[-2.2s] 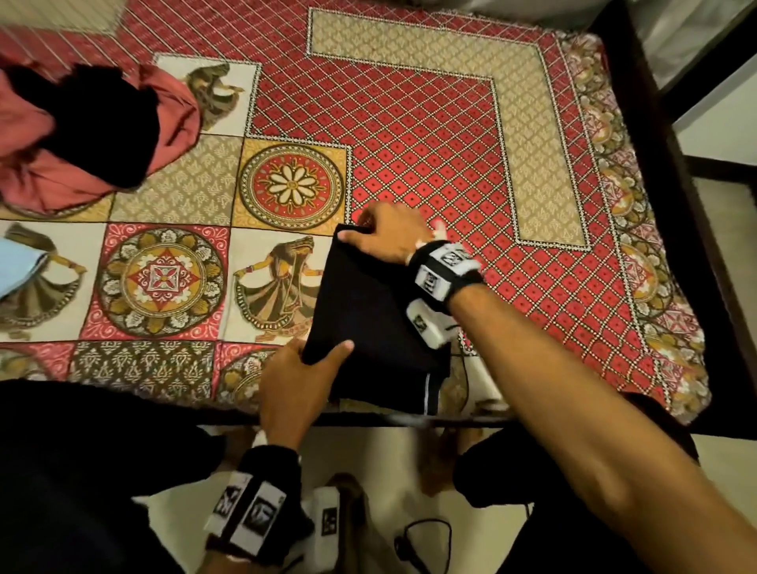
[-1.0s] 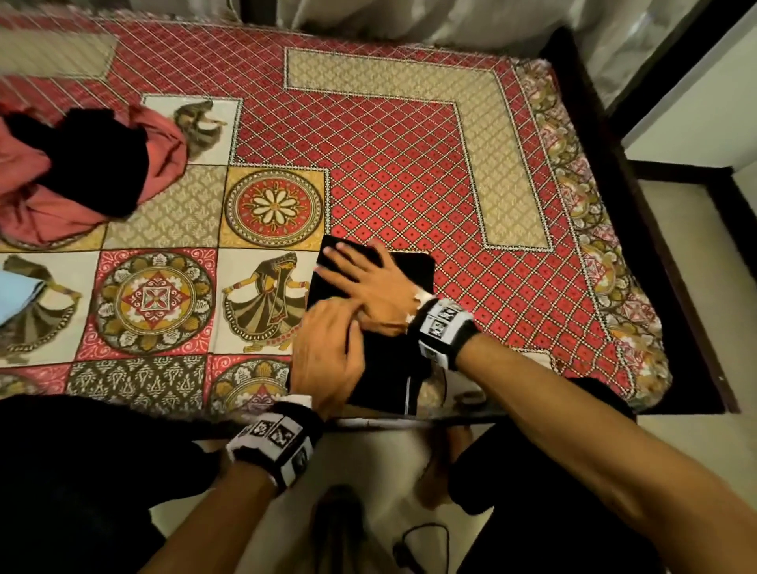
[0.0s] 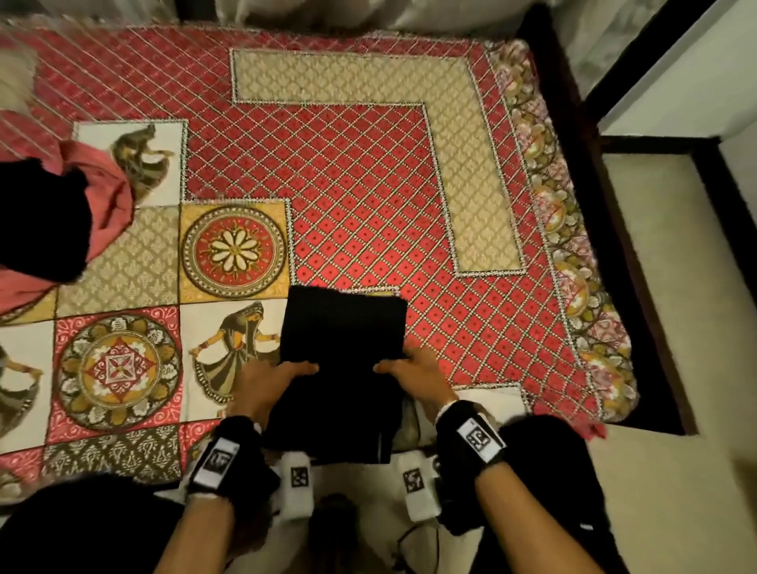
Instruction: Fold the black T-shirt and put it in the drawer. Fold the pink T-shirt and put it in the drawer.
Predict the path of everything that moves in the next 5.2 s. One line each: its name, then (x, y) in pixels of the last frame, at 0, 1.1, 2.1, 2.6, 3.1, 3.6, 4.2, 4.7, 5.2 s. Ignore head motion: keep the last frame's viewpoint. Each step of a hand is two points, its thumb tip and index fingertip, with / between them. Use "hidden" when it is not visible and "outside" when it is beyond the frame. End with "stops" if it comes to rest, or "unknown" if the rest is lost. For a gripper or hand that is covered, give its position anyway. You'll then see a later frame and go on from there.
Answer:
black T-shirt: (341, 373) hidden outside outside hidden hidden hidden hidden hidden
pink T-shirt with cartoon rabbit print: (101, 207) (101, 207) (101, 207) (101, 207) (101, 207) (101, 207) outside hidden hidden

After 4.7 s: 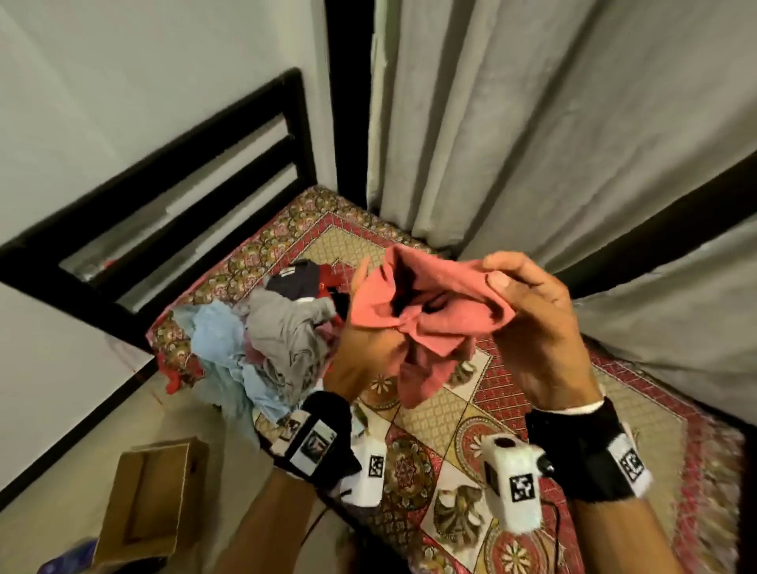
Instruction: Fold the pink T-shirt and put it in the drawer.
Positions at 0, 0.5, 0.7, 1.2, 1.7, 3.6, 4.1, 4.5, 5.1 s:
pink T-shirt with cartoon rabbit print: (428, 310) (540, 317) (642, 421) outside outside (542, 487) (465, 450) (481, 443) (492, 510)
left hand: (427, 308)/(409, 297) (657, 198)/(638, 109) (723, 339)/(622, 308) unknown
right hand: (484, 275)/(478, 261) (710, 340)/(689, 317) outside unknown

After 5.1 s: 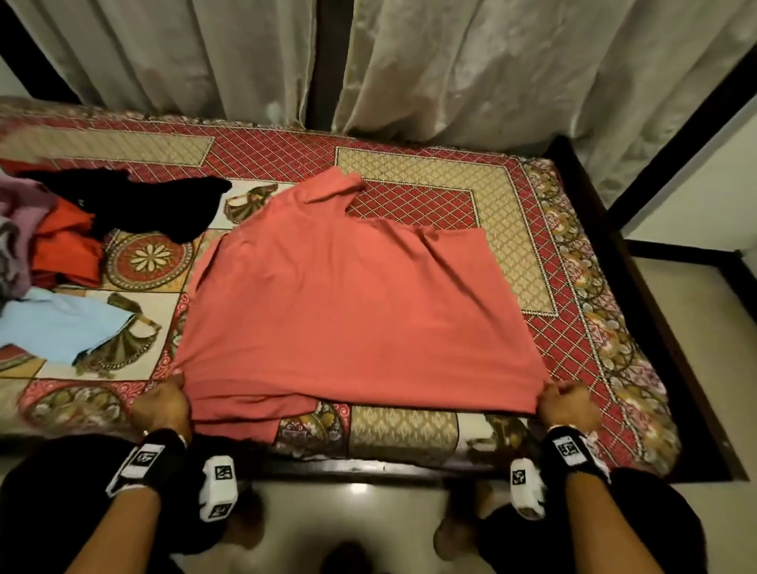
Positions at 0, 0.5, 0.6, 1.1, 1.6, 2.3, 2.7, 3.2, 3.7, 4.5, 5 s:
pink T-shirt with cartoon rabbit print: (349, 314) (346, 317) (345, 317) (357, 322) (358, 312) (360, 319) (353, 310) (357, 306) (356, 317) (363, 318) (354, 352)
left hand: (183, 373)/(178, 379) (212, 403)/(198, 394) (195, 405)/(184, 400) (259, 309)/(244, 305) (265, 221)/(253, 225) (273, 234)/(265, 225) (243, 276)/(228, 259) (265, 378)/(249, 351) (277, 232)/(270, 233) (227, 202)/(232, 198) (180, 387)/(176, 369)
right hand: (552, 390)/(558, 397) (551, 416)/(565, 399) (546, 422)/(565, 407) (505, 326)/(510, 326) (479, 242)/(474, 238) (501, 264)/(502, 243) (498, 315)/(506, 288) (475, 414)/(482, 394) (463, 257)/(470, 248) (525, 256)/(520, 251) (527, 398)/(541, 383)

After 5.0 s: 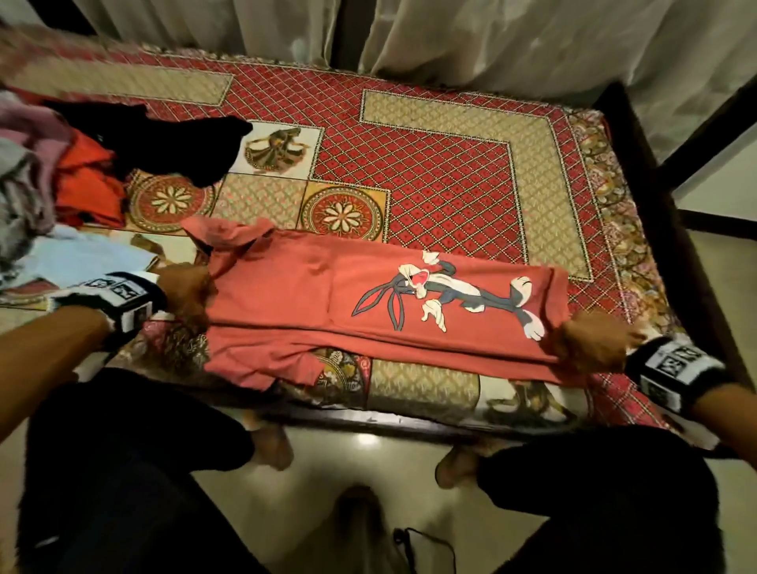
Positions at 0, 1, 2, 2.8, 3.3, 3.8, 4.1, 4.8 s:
pink T-shirt with cartoon rabbit print: (378, 305) (379, 303) (353, 308) (366, 307) (365, 307) (367, 315) (368, 317) (359, 316)
left hand: (205, 329)/(199, 312) (359, 368)/(369, 366) (243, 285)/(233, 267) (275, 304)/(254, 268) (244, 358)/(240, 365) (236, 398)/(244, 389) (232, 420)/(230, 413) (203, 384)/(203, 372)
right hand: (556, 363)/(573, 349) (525, 280)/(534, 274) (308, 261)/(331, 268) (288, 288)/(301, 255) (290, 360)/(311, 356) (302, 401)/(297, 403) (318, 383)/(314, 385) (308, 398)/(290, 402)

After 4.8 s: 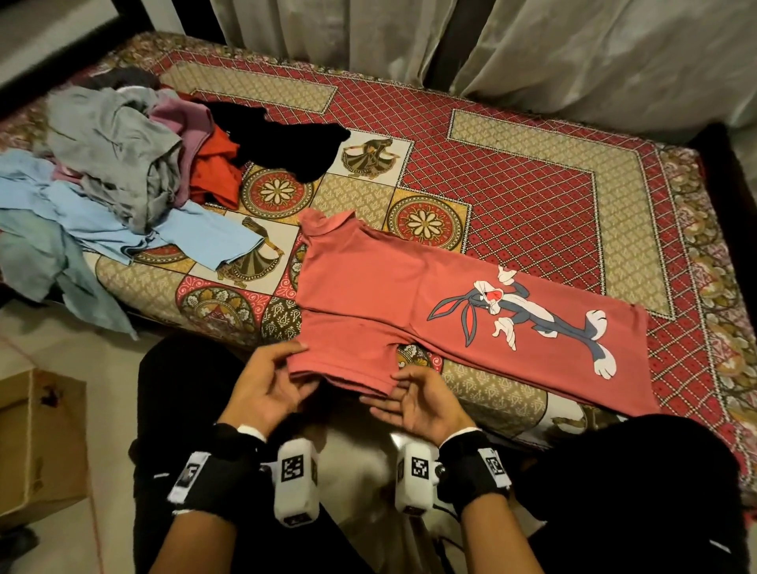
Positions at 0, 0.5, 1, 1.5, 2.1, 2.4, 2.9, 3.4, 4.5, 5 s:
pink T-shirt with cartoon rabbit print: (450, 314) (461, 303) (468, 305) (460, 307) (437, 310) (438, 315) (463, 304) (423, 289) (477, 314) (468, 283)
left hand: (312, 350)/(311, 340) (387, 278)/(384, 253) (389, 271)/(383, 241) (378, 272)/(365, 241) (615, 460)/(622, 418) unknown
right hand: (391, 380)/(377, 380) (405, 273)/(409, 266) (424, 275)/(429, 268) (424, 271)/(416, 266) (617, 317)/(617, 310) (637, 313)/(646, 316) (645, 282)/(646, 284) (474, 248)/(482, 260) (606, 311)/(613, 314) (551, 211)/(555, 216)

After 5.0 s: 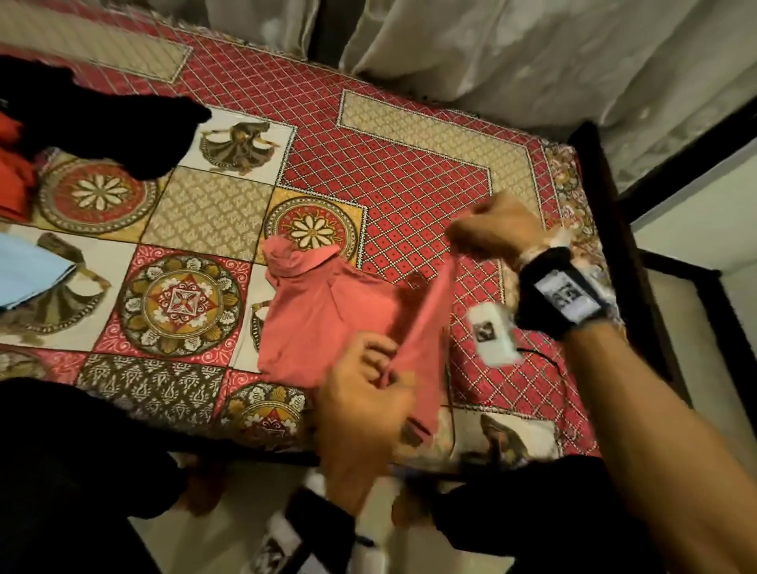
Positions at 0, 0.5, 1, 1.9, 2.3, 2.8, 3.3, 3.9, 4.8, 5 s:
pink T-shirt with cartoon rabbit print: (355, 325) (315, 330) (316, 329) (310, 328) (313, 321) (321, 316) (327, 325) (325, 322) outside hidden
left hand: (406, 376)/(395, 356) (259, 296)/(243, 294) (267, 333)/(255, 345) (319, 264)/(314, 236) (338, 286)/(352, 254) (307, 295)/(299, 247) (306, 335)/(306, 279) (279, 299)/(254, 290) outside unknown
right hand: (447, 228)/(452, 233) (341, 244)/(339, 246) (297, 238)/(298, 243) (378, 297)/(391, 273) (350, 294)/(371, 261) (334, 341)/(382, 298) (354, 365)/(409, 319) (383, 340)/(408, 324) unknown

